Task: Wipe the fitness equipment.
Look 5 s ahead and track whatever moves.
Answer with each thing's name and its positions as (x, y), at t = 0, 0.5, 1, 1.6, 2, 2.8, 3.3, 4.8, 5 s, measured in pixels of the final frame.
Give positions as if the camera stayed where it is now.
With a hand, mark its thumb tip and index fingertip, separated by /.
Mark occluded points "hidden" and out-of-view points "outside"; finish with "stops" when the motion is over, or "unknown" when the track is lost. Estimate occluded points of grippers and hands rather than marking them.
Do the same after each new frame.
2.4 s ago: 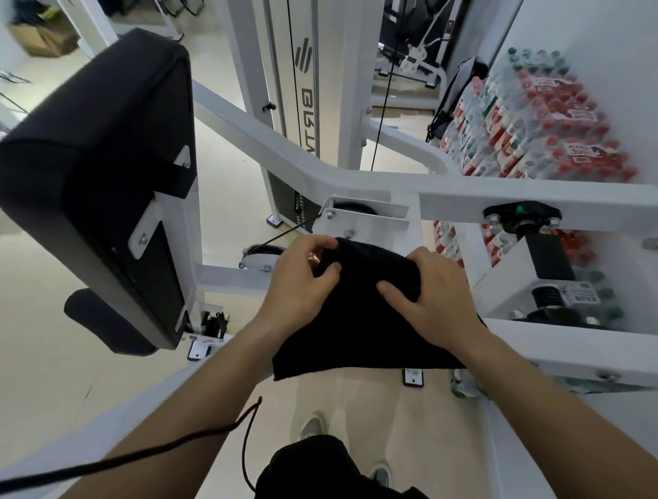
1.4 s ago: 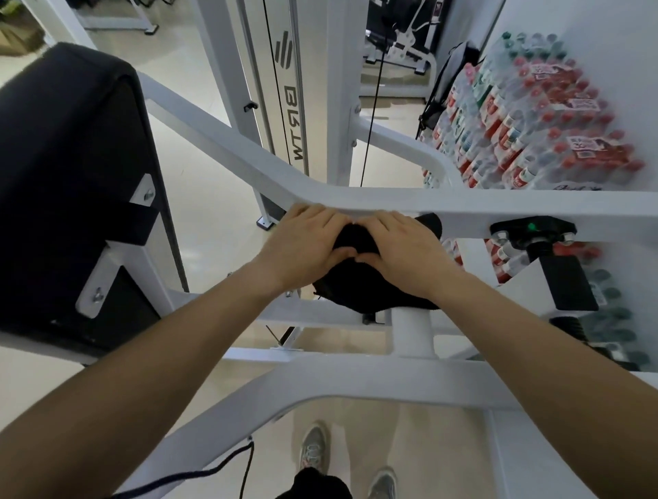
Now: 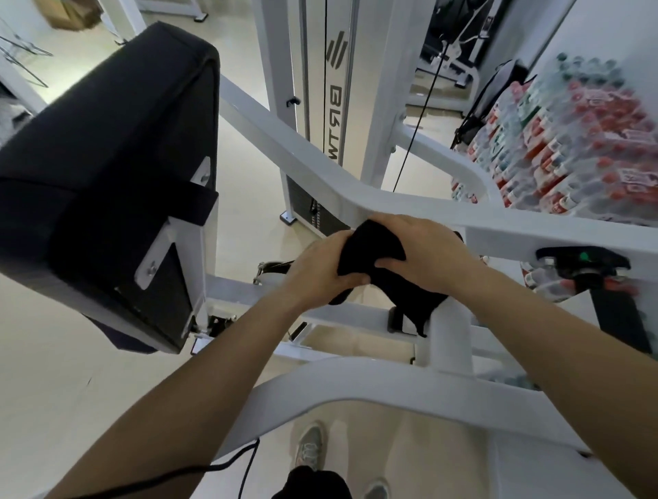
black cleaning cloth: (378, 262) (374, 259) (366, 256) (371, 254) (401, 255) (458, 239) (468, 311) (581, 409) outside
left hand: (369, 278)/(359, 234) (352, 267)/(350, 248) (348, 267)/(343, 246) (356, 256)/(353, 231) (382, 216)/(393, 210) (447, 250)/(453, 235) (449, 273)/(477, 275) (563, 450)/(566, 391) (636, 477)/(649, 423)
right hand: (376, 261)/(369, 215) (367, 255)/(370, 224) (368, 255)/(376, 226) (384, 255)/(385, 227) (440, 222)/(431, 220) (465, 277)/(464, 236) (466, 355)/(433, 331) (576, 453)/(576, 407) outside/(657, 429)

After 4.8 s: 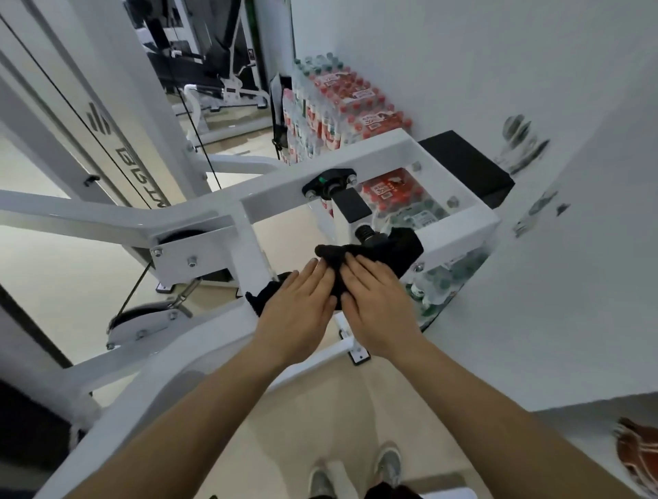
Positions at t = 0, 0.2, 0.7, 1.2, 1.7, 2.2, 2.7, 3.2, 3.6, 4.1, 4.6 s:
black cleaning cloth: (337, 265) (386, 256) (466, 211) (307, 295) (221, 206) (258, 223) (375, 173) (302, 183) (294, 190) (325, 179) (274, 221)
left hand: (332, 294)/(330, 262) (379, 282)/(375, 250) (462, 236)/(460, 210) (296, 316)/(306, 296) (179, 176)/(196, 169) (237, 198)/(220, 180) (377, 144)/(366, 128) (297, 176)/(294, 159) (287, 174)/(278, 162) (318, 156)/(322, 145) (243, 189)/(252, 190)
right hand: (346, 292)/(343, 268) (391, 277)/(389, 252) (472, 231)/(468, 210) (318, 298)/(313, 288) (218, 158)/(208, 153) (236, 191)/(228, 177) (378, 142)/(375, 127) (296, 162)/(299, 154) (290, 166)/(290, 156) (325, 157)/(322, 146) (260, 190)/(259, 193)

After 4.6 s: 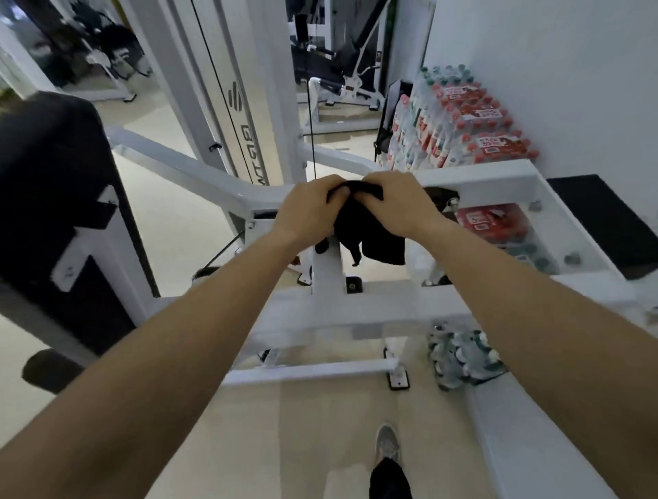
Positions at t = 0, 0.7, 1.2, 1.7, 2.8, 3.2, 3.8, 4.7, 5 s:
black cleaning cloth: (362, 224) (342, 444) (328, 376) (296, 345) (278, 308) (250, 312) (272, 310) (208, 315) (242, 313)
left hand: (343, 186)/(350, 189) (321, 408)/(323, 418) (307, 357)/(308, 351) (275, 327)/(270, 320) (271, 309)/(266, 292) (244, 311)/(241, 295) (264, 311)/(264, 295) (201, 317)/(194, 301) (235, 315)/(230, 299)
right hand: (358, 191)/(355, 193) (365, 406)/(363, 412) (334, 358)/(335, 357) (304, 330)/(302, 322) (284, 308)/(287, 290) (253, 312)/(258, 292) (278, 312)/(280, 293) (217, 316)/(209, 300) (249, 315)/(248, 297)

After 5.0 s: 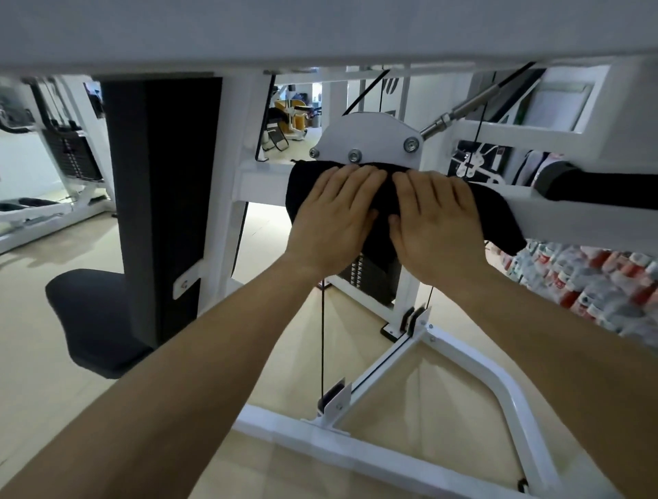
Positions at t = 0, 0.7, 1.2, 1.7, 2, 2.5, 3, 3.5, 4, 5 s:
black cleaning cloth: (385, 206) (371, 166) (355, 160) (404, 174) (419, 186) outside outside outside outside (493, 214)
left hand: (371, 204)/(374, 172) (356, 153)/(359, 132) (340, 155)/(344, 143) (392, 161)/(407, 150) (401, 185)/(417, 164) (629, 256)/outside outside outside outside (425, 242)/(463, 226)
right hand: (400, 206)/(407, 173) (392, 155)/(380, 132) (371, 157)/(369, 155) (412, 187)/(429, 183) (443, 206)/(443, 177) outside outside outside outside (514, 289)/(518, 228)

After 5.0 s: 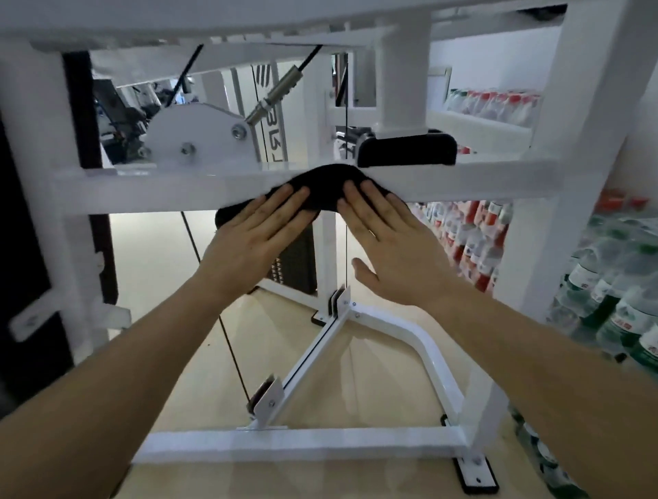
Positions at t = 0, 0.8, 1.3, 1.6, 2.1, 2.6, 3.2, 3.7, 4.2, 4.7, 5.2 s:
black cleaning cloth: (325, 187) (50, 196) (46, 157) (60, 95) (47, 192) (51, 230) (62, 267) (76, 323) (83, 358) (77, 327) (110, 322)
left hand: (272, 224)/(303, 203) (67, 261)/(48, 219) (61, 216)/(31, 163) (42, 133)/(1, 51) (72, 234)/(34, 194) (91, 277)/(57, 243) (96, 303)/(56, 269) (104, 345)/(83, 330) (114, 385)/(87, 363) (114, 351)/(82, 333) (136, 357)/(112, 331)
right hand: (358, 252)/(346, 196) (113, 259)/(62, 199) (106, 212)/(61, 153) (75, 112)/(62, 60) (69, 215)/(41, 168) (80, 254)/(46, 213) (86, 282)/(52, 243) (110, 330)/(69, 308) (114, 358)/(77, 344) (110, 343)/(78, 315) (152, 346)/(123, 317)

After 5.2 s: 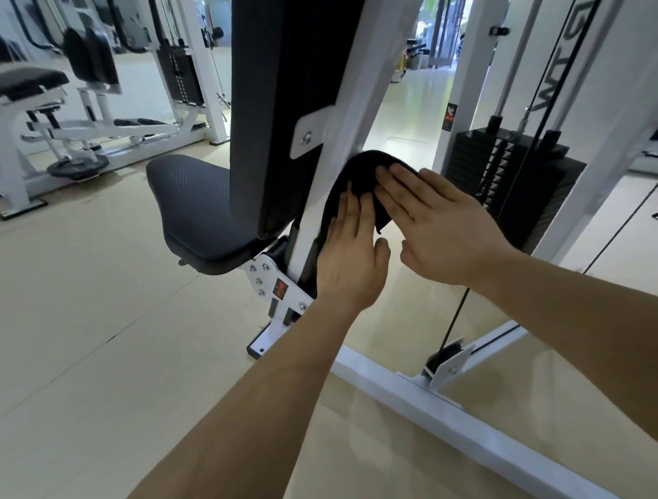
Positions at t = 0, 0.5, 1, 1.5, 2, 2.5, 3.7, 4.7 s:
black cleaning cloth: (367, 180) (325, 203) (306, 234) (293, 245) (286, 266) (261, 285) (268, 301) (254, 300)
left hand: (377, 238)/(361, 194) (329, 248)/(312, 212) (309, 276)/(306, 240) (314, 288)/(302, 259) (288, 303)/(293, 282) (272, 308)/(254, 279) (283, 319)/(275, 295) (237, 349)/(232, 330)
right hand: (407, 230)/(384, 178) (347, 222)/(337, 174) (324, 266)/(309, 228) (309, 270)/(295, 245) (299, 295)/(284, 266) (273, 281)/(256, 270) (276, 306)/(266, 283) (262, 297)/(256, 280)

